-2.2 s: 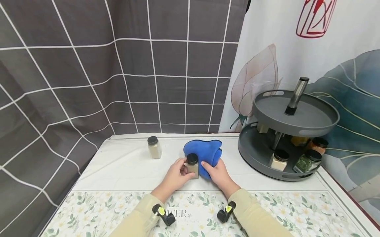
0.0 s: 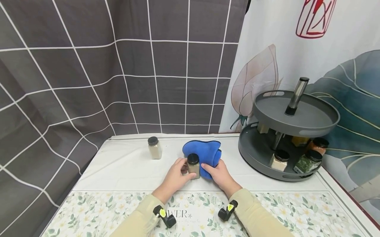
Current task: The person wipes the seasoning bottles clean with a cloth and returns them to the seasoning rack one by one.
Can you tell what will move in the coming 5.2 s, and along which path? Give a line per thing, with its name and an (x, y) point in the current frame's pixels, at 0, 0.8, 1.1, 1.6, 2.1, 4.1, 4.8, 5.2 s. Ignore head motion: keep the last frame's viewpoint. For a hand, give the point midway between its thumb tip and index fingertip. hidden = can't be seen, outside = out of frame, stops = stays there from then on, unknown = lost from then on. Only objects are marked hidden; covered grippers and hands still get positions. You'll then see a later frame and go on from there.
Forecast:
black-lidded jar of brownish seasoning: (194, 166) (185, 159) (183, 159) (183, 159) (184, 159) (185, 160) (188, 157) (174, 141)
blue cleaning cloth: (205, 154) (210, 153) (207, 158) (208, 158) (207, 157) hidden (207, 143) (198, 148)
left hand: (196, 167) (189, 160) (187, 159) (188, 160) (188, 159) (193, 158) (195, 155) (179, 139)

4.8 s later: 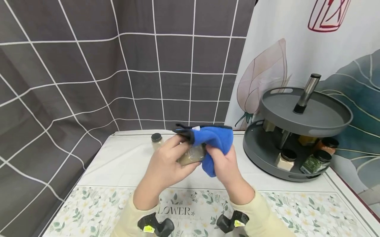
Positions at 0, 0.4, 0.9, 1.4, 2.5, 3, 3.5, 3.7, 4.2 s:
black-lidded jar of brownish seasoning: (192, 155) (179, 138) (167, 134) (169, 130) (189, 141) (202, 145) (251, 131) (255, 134) (258, 140)
blue cleaning cloth: (212, 142) (202, 146) (202, 145) (197, 146) (205, 161) stops
left hand: (200, 153) (183, 137) (174, 131) (174, 131) (193, 141) (190, 142) (129, 136) (137, 141) (152, 142)
right hand: (207, 140) (214, 133) (215, 136) (213, 135) (202, 139) (207, 139) (254, 128) (260, 133) (260, 138)

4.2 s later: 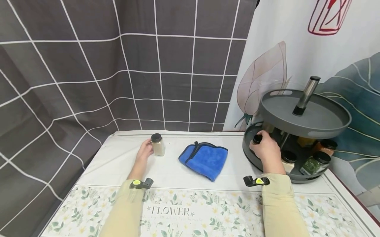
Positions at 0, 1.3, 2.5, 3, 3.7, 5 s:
black-lidded jar of brownish seasoning: (257, 141) (252, 130) stops
black-lidded jar of pale beige seasoning: (158, 145) (158, 145) (195, 161) stops
blue cleaning cloth: (204, 160) (204, 160) (208, 156) (212, 154) stops
left hand: (152, 142) (157, 146) (196, 163) stops
right hand: (259, 139) (268, 146) (212, 157) (214, 160) stops

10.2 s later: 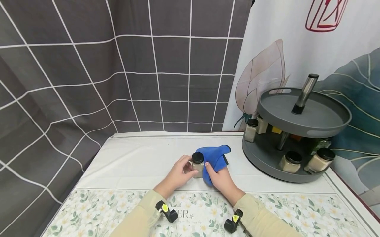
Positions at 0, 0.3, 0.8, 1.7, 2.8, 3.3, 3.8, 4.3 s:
black-lidded jar of pale beige seasoning: (198, 165) (197, 164) (197, 165) (199, 165) (198, 166) (198, 166) (197, 166) (176, 137)
blue cleaning cloth: (214, 160) (215, 158) (215, 157) (216, 158) (216, 159) (215, 159) (213, 161) (216, 138)
left hand: (200, 166) (200, 168) (198, 167) (201, 167) (200, 170) (201, 167) (201, 167) (179, 134)
right hand: (211, 160) (211, 160) (212, 159) (213, 160) (212, 159) (211, 159) (210, 160) (219, 141)

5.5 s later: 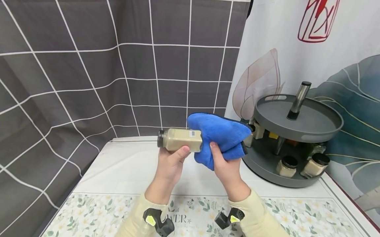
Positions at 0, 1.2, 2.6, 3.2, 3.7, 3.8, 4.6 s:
black-lidded jar of pale beige seasoning: (180, 140) (185, 147) (192, 150) (192, 150) (193, 145) (193, 146) (198, 162)
blue cleaning cloth: (218, 137) (215, 138) (218, 140) (211, 134) (202, 170) (202, 170) (204, 181)
left hand: (186, 139) (193, 147) (201, 151) (197, 151) (196, 143) (197, 145) (202, 156)
right hand: (218, 137) (211, 146) (214, 144) (220, 133) (183, 181) (184, 179) (199, 149)

